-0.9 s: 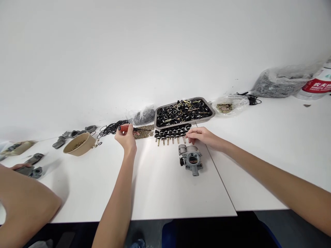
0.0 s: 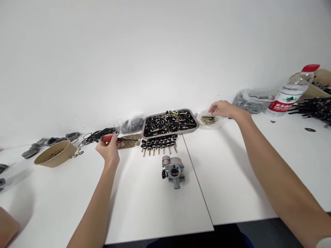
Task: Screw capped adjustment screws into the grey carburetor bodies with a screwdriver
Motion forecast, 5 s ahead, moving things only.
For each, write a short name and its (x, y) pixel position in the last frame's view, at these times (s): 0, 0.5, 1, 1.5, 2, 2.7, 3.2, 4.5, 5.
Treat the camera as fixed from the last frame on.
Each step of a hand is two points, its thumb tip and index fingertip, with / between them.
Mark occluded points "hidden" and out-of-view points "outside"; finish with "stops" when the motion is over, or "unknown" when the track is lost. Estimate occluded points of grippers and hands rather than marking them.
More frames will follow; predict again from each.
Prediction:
red and black screwdriver: (112, 138) (112, 139) (111, 139) (111, 138) (109, 139) (109, 141) stops
round brass valve plate: hidden hidden hidden hidden hidden hidden (207, 121) (168, 158) (170, 162)
left hand: (117, 134)/(114, 136) (117, 134)/(114, 137) (117, 134)/(114, 136) (117, 134)/(114, 136) (113, 134)/(111, 136) (114, 136)/(112, 138) (113, 136)/(110, 138) (112, 137)/(105, 139) (111, 135)/(106, 139)
right hand: (214, 115)/(210, 114) (215, 118)/(210, 116) (208, 121)/(204, 116) (208, 121)/(205, 117) (208, 122)/(205, 118) (210, 122)/(205, 119) (210, 122)/(206, 122) (170, 161)/(167, 160) (174, 164)/(169, 169)

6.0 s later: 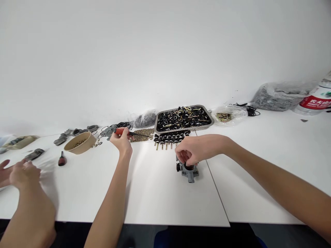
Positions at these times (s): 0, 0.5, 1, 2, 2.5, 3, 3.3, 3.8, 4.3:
red and black screwdriver: (124, 132) (124, 131) (124, 132) (124, 131) (130, 130) (138, 131) stops
round brass valve plate: (185, 160) (186, 162) (189, 165) stops
left hand: (128, 128)/(126, 130) (128, 128)/(126, 130) (128, 128)/(125, 130) (128, 127)/(125, 130) (134, 126)/(133, 129) (143, 127)/(141, 130) (143, 127)/(141, 130) (143, 128)/(141, 131) (145, 128)/(143, 131)
right hand: (191, 164)/(188, 165) (192, 164)/(185, 164) (191, 162)/(183, 163) (189, 166)/(185, 161) (174, 146)/(174, 144) (170, 151)/(169, 148) (170, 149)/(171, 150) stops

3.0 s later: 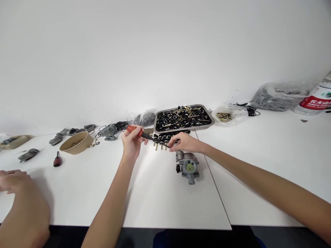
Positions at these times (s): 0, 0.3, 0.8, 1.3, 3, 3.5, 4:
red and black screwdriver: (137, 132) (136, 132) (138, 131) (139, 132) hidden (185, 121) (189, 128)
right hand: (170, 151)/(168, 149) (170, 150)/(170, 150) (170, 151)/(171, 151) (172, 150)/(172, 151) (193, 182)/(176, 169) (193, 182)/(175, 169) (195, 168)/(178, 158)

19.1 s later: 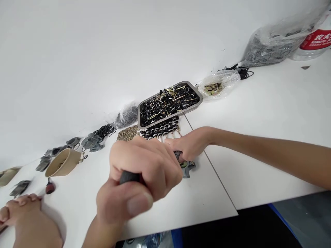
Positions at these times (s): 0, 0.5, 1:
red and black screwdriver: (136, 178) (142, 177) (149, 176)

